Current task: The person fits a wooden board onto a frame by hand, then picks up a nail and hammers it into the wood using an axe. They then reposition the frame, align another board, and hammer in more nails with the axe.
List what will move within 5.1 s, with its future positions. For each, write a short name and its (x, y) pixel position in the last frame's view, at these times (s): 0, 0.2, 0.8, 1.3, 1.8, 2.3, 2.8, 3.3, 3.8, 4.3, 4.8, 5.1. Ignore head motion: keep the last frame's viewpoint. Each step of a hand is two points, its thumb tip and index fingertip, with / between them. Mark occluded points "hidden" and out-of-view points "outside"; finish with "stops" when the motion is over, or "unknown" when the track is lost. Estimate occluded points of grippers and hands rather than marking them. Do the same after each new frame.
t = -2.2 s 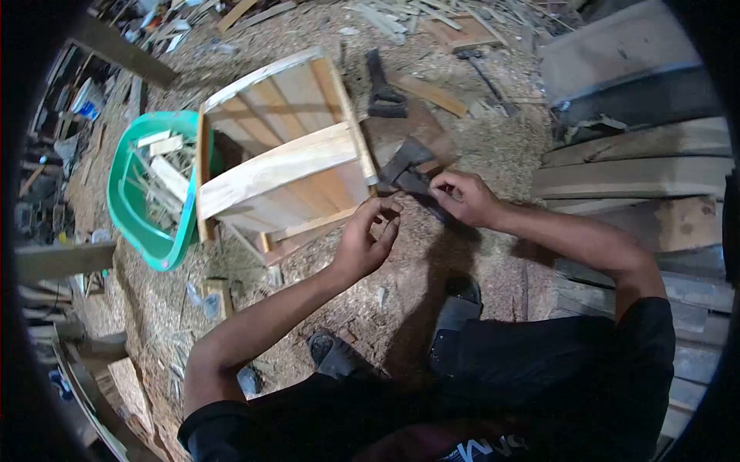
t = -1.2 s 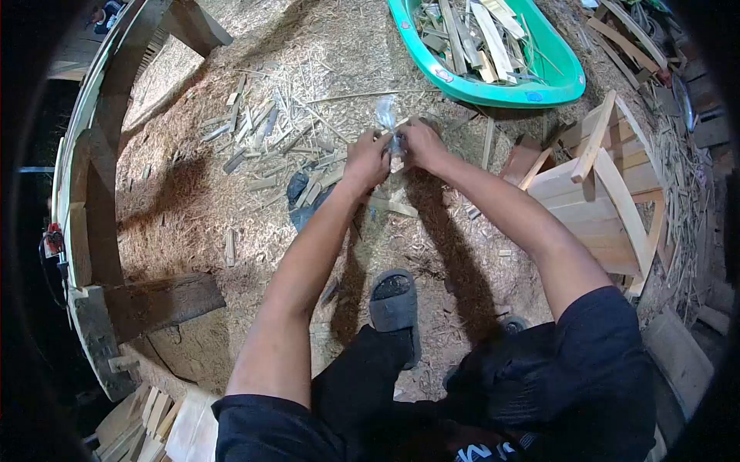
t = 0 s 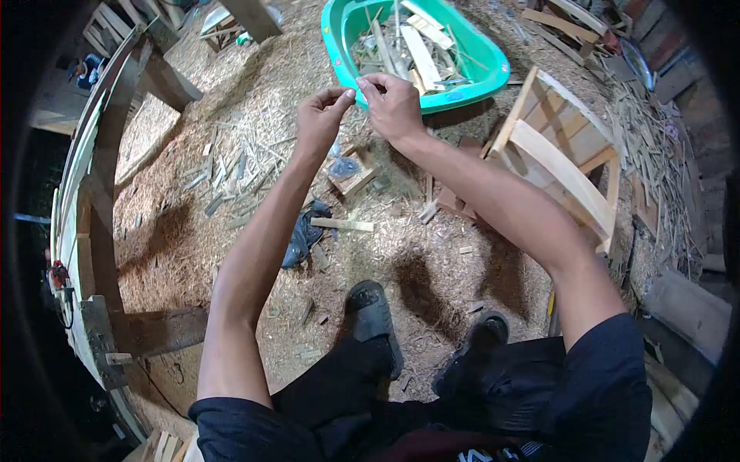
axe with dark wooden handle: (565, 273) (565, 273) (565, 273) (568, 273) (602, 286) (633, 185) (590, 149) (599, 169) (598, 168) (595, 165) (577, 150) (575, 152)
small wooden chair frame: (555, 162) (555, 162) (555, 162) (555, 162) (555, 162) (542, 167) (535, 162) (534, 165) stops
small metal nail: (355, 88) (399, 69) hidden hidden hidden hidden hidden hidden hidden hidden hidden hidden
left hand: (352, 94)/(352, 93) (396, 72)/(396, 72) (608, 273)/(604, 277) (583, 290)/(581, 291) (627, 254)/(629, 262) (586, 110)/(585, 94) (526, 110)/(526, 110) (521, 120)/(523, 121) (522, 116)/(519, 116) (518, 114)/(517, 114) (519, 113)/(518, 112) (524, 116)/(521, 114)
right hand: (360, 82)/(362, 85) (404, 60)/(404, 65) (664, 211)/(652, 208) (556, 290)/(567, 287) (597, 280)/(594, 288) (628, 192)/(621, 185) (580, 165)/(580, 154) (591, 169)/(585, 162) (588, 171)/(584, 163) (580, 174)/(577, 165) (562, 160)/(565, 150) (562, 161)/(563, 153)

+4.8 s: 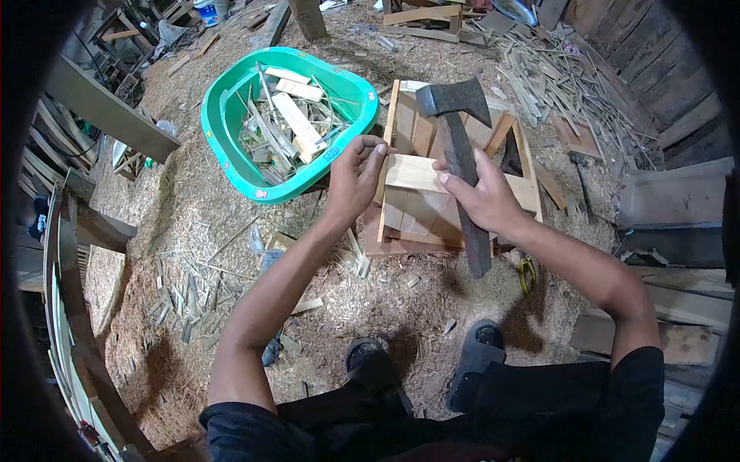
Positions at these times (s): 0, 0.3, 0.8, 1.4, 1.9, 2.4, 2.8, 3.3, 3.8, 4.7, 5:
axe with dark wooden handle: (459, 150) (464, 153) (465, 156) (460, 153) (439, 146) (438, 149) (447, 139) (450, 140) (464, 147) (437, 147) (444, 139)
left hand: (384, 147)/(385, 145) (390, 148)/(388, 145) (385, 150)/(384, 148) (393, 160)/(391, 155) (391, 161)/(391, 152) (393, 160)/(393, 152) (392, 162)/(390, 154) (389, 162)/(389, 151) (407, 198)/(399, 156) (409, 199)/(392, 156) unknown
right hand: (441, 174)/(445, 158) (444, 173)/(445, 162) (442, 176)/(444, 158) (443, 183)/(450, 160) (463, 176)/(461, 143) (470, 172)/(463, 143) (469, 165)/(468, 135) (455, 170)/(462, 142) (450, 171)/(462, 150) (446, 167)/(450, 138) (449, 159)/(450, 127)

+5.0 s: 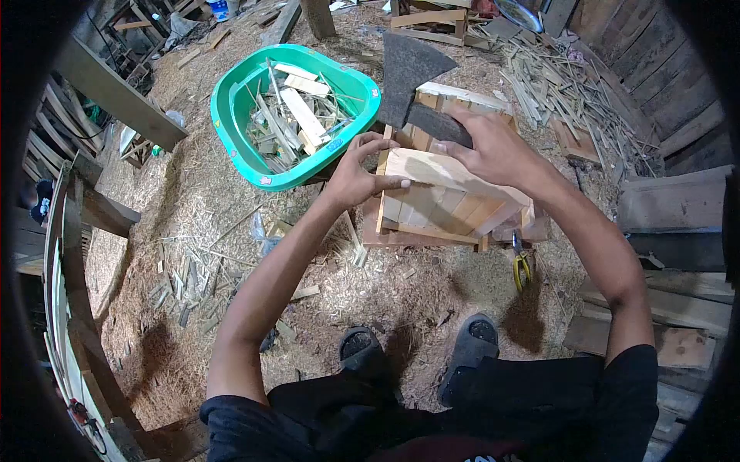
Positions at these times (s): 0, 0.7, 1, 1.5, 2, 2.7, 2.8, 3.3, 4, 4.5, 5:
axe with dark wooden handle: (430, 119) (434, 132) (450, 132) (432, 139) (429, 131) (428, 134) (432, 123) (430, 124) (432, 132) (426, 130) (428, 117)
right hand: (441, 147)/(444, 119) (442, 162)/(447, 140) (447, 157)/(454, 139) (441, 169)/(446, 148) (441, 157)/(450, 133) (441, 158)/(447, 134) (445, 152)/(449, 128) (442, 152)/(451, 130) (443, 160)/(449, 139) (442, 155)/(446, 135) (442, 144)/(446, 124)

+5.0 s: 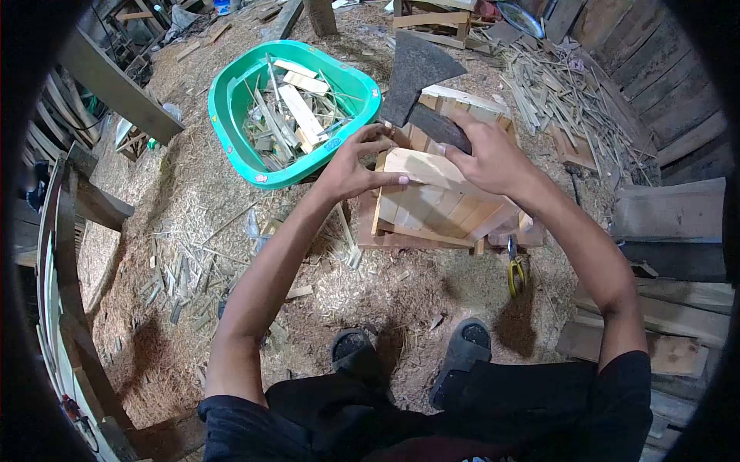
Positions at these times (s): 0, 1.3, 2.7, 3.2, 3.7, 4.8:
axe with dark wooden handle: (430, 120) (430, 133) (430, 137) (443, 138) (448, 142) (426, 132)
left hand: (404, 186)/(390, 145) (401, 183)/(388, 134) (407, 180)/(373, 119) (403, 164)/(408, 156) (390, 184)/(396, 171) (386, 179)/(399, 173)
right hand: (443, 148)/(448, 128) (444, 160)/(446, 140) (441, 161)/(444, 139) (447, 161)/(454, 141) (453, 164)/(457, 143) (437, 161)/(441, 145)

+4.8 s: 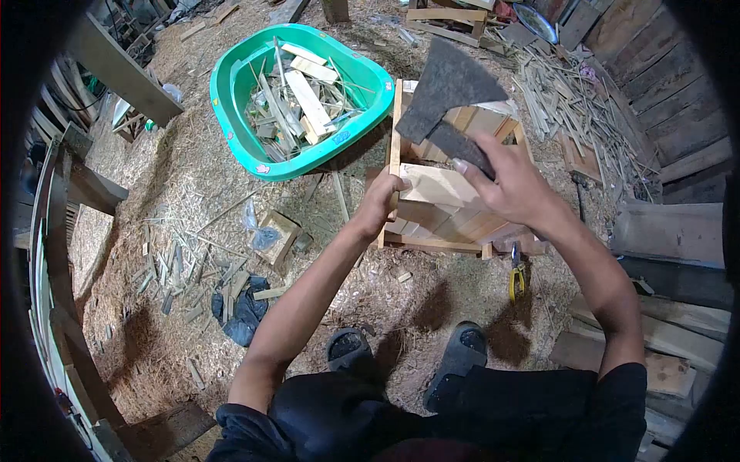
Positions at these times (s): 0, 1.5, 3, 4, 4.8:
axe with dark wooden handle: (451, 136) (447, 161) (450, 164) (450, 159) (456, 148)
right hand: (462, 170)/(466, 152) (462, 187)/(464, 162) (460, 190)/(465, 174) (457, 185)/(461, 164) (466, 175)/(467, 152)

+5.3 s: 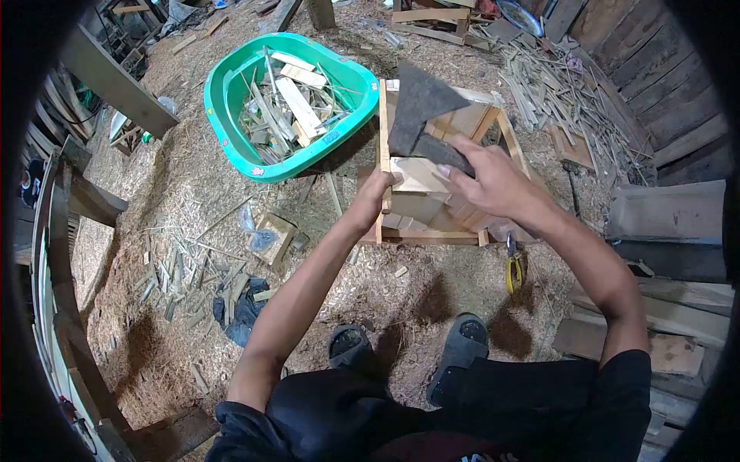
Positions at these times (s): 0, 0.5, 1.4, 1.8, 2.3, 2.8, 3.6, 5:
axe with dark wooden handle: (436, 147) (433, 150) (433, 158) (447, 123) (450, 117) (451, 117) (442, 145) (537, 150)
left hand: (390, 176)/(401, 172) (392, 176)/(404, 175) (394, 174)/(406, 175) (393, 175)/(404, 174) (397, 176)/(405, 171) (396, 177)/(402, 173) (398, 176)/(408, 173) (498, 212)/(482, 195)
right hand: (444, 167)/(445, 148) (442, 172)/(445, 153) (444, 176)/(447, 157) (451, 155)/(457, 141) (452, 149)/(458, 134) (450, 148)/(453, 122) (448, 168)/(453, 147) (515, 156)/(526, 146)

